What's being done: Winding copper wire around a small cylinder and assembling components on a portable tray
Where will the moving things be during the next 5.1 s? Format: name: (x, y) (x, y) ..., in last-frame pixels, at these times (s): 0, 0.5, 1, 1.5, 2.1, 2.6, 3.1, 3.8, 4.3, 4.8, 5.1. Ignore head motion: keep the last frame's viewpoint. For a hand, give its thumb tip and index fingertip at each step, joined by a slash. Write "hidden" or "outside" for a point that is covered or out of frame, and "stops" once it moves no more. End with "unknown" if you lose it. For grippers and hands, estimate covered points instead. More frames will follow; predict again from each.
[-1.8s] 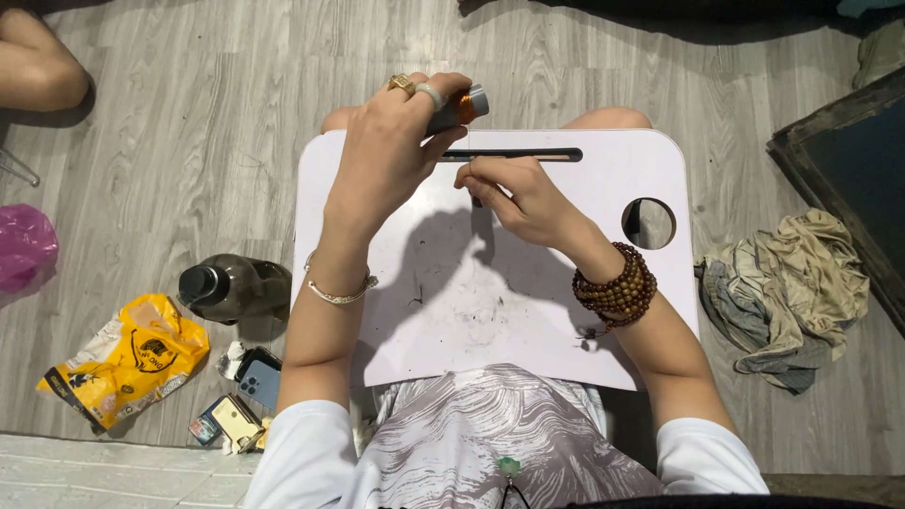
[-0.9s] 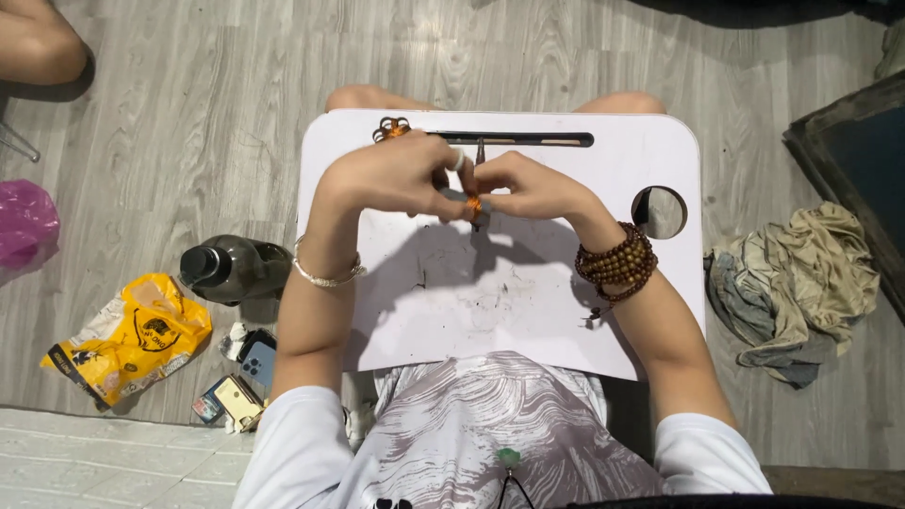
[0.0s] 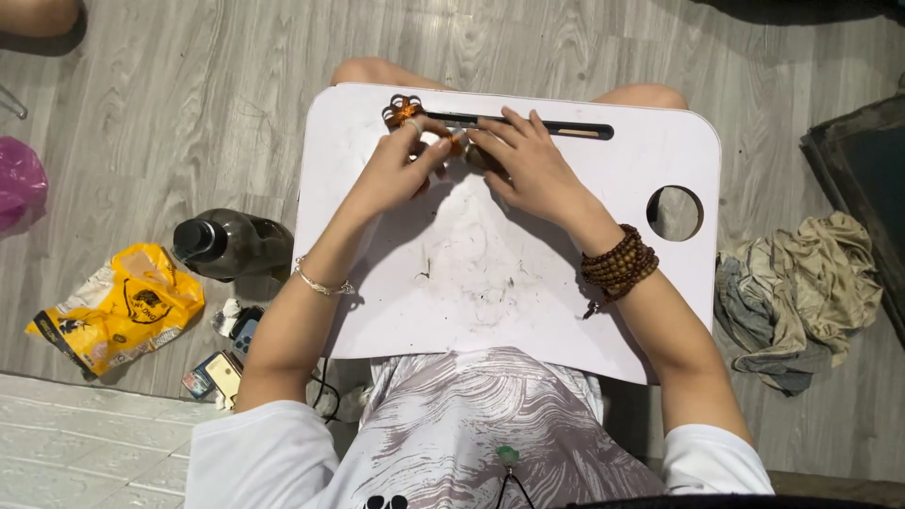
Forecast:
gray tube wound with copper wire: (433, 148) (448, 182) (478, 178) (506, 182) (536, 201) (539, 196) (542, 191) (520, 190) (513, 185) (511, 143) (524, 133)
brown pointed tool with copper wire spool: (481, 157) (499, 155) (513, 172) (570, 221) hidden (494, 224) (511, 220) (515, 210) (528, 203) (575, 217) (597, 229)
left hand: (447, 143)/(449, 135) (472, 195)/(477, 168) (487, 186)/(501, 177) (526, 198)/(539, 142) (555, 219)/(542, 172) (558, 208)/(553, 157) (572, 207)/(558, 158) (551, 190)/(550, 154) (541, 173)/(550, 160) (537, 157)/(550, 135) (546, 142)/(568, 122)
right hand: (490, 174)/(471, 134) (497, 177)/(503, 143) (511, 182)/(505, 163) (541, 195)/(546, 143) (530, 223)/(561, 167) (529, 205)/(560, 155) (534, 193)/(567, 149) (544, 199)/(570, 152) (542, 190)/(567, 142) (580, 196)/(590, 176) (592, 180)/(586, 155)

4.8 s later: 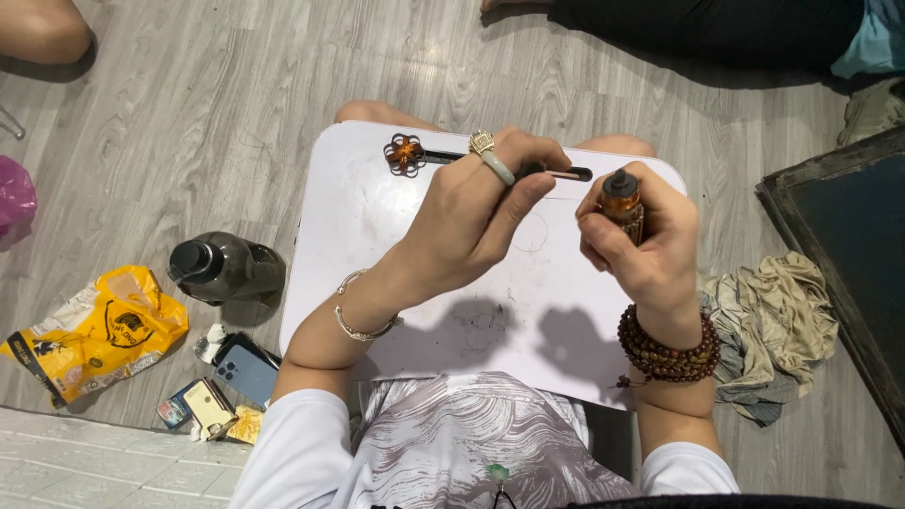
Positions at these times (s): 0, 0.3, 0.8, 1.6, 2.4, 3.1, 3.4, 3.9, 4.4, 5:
gray tube wound with copper wire: (529, 171) (539, 163) (511, 190) (494, 260) (497, 259) (499, 253) (475, 240) (502, 229) (491, 233) (489, 236)
brown pointed tool with copper wire spool: (621, 212) (637, 216) (602, 212) (547, 210) (543, 204) (535, 208) (532, 194) stops
left hand: (552, 183)/(563, 165) (559, 171)/(576, 156) (514, 137)/(535, 128) (491, 246)/(481, 236) (490, 253)/(489, 232) (482, 258)/(485, 233) (481, 257)/(484, 227) (494, 243)/(488, 209) (489, 229)/(495, 206) (487, 236)/(502, 217)
right hand: (583, 220)/(591, 204) (595, 207)/(589, 185) (554, 181)/(542, 181) (525, 237)/(520, 218) (527, 238)/(520, 217) (525, 240)/(524, 210) (494, 249)/(491, 229) (497, 237)/(502, 220) (504, 233)/(505, 230) (530, 214)/(520, 224)

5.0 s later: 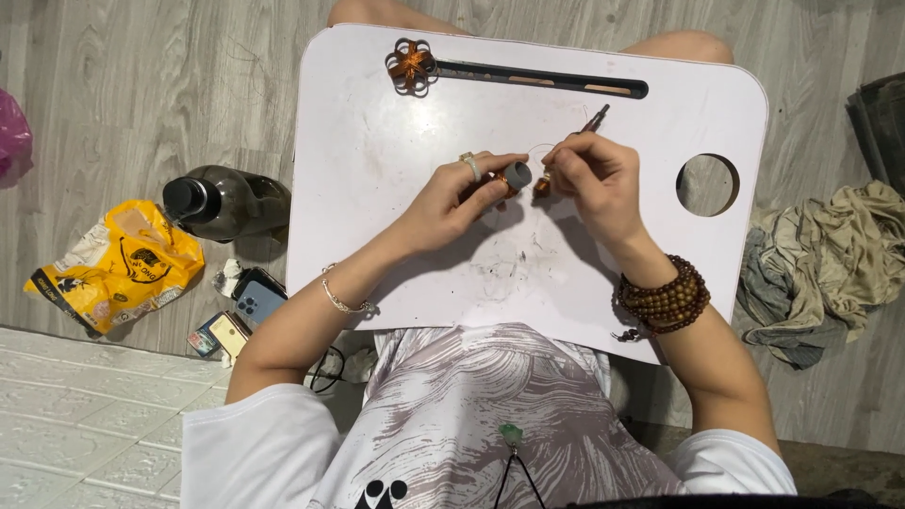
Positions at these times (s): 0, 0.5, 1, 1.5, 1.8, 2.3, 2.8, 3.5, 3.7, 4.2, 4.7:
gray tube wound with copper wire: (503, 182) (467, 160) (488, 211) (484, 196) (471, 176) (476, 214) (475, 173) (472, 217) (470, 200) (474, 175) (461, 166)
brown pointed tool with copper wire spool: (566, 158) (566, 158) (566, 158) (566, 158) (566, 158) (566, 158) (566, 158) (566, 158) (566, 158) (504, 207) (522, 200)
left hand: (501, 183)/(522, 157) (474, 160)/(488, 117) (506, 219)/(518, 156) (505, 202)/(510, 162) (492, 186)/(500, 141) (488, 225)/(501, 200) (488, 184)/(482, 155) (487, 228)/(485, 199) (480, 205)/(476, 186) (483, 181)/(470, 160) (483, 169)/(477, 129)
right hand: (557, 152)/(544, 163) (567, 148)/(555, 119) (538, 166)/(527, 166) (514, 186)/(499, 185) (508, 204)/(494, 209) (513, 199)/(505, 203) (507, 193)/(496, 196) (505, 190)/(499, 188) (507, 190)/(502, 175) (510, 217)/(520, 185) (523, 206)/(536, 177)

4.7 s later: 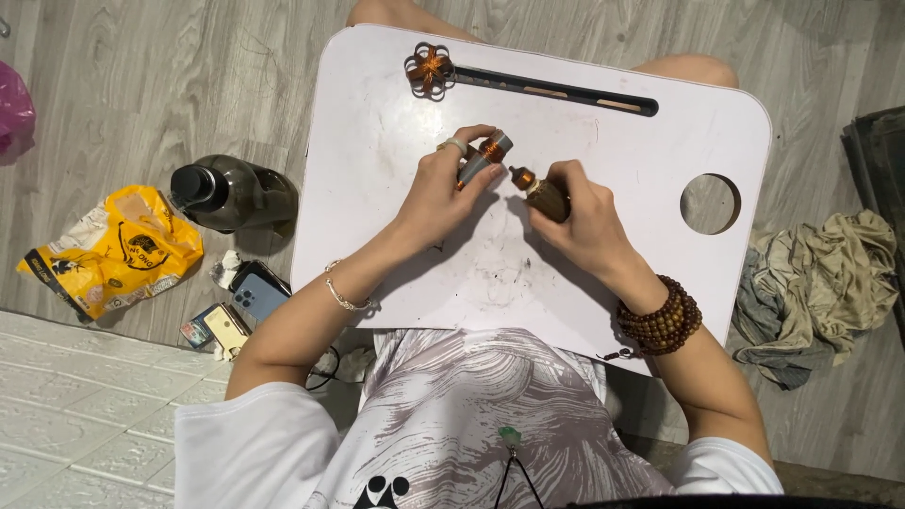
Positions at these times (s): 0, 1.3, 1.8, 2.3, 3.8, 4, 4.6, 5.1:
gray tube wound with copper wire: (477, 164) (504, 203) (505, 203) (511, 207) (516, 214) stops
brown pointed tool with copper wire spool: (547, 199) (567, 181) (561, 181) (560, 180) (556, 192) stops
left hand: (499, 169)/(495, 129) (510, 185)/(495, 166) (505, 182)/(505, 149) (516, 194)/(520, 168) (514, 188)/(516, 181) (516, 186)/(518, 178) (518, 194)/(522, 187) (515, 185)/(522, 183)
right hand: (533, 208)/(549, 180) (543, 183)/(539, 164) (536, 192)/(536, 168) (533, 184)/(537, 173) (526, 189)/(525, 183) (531, 186)/(526, 182) stops

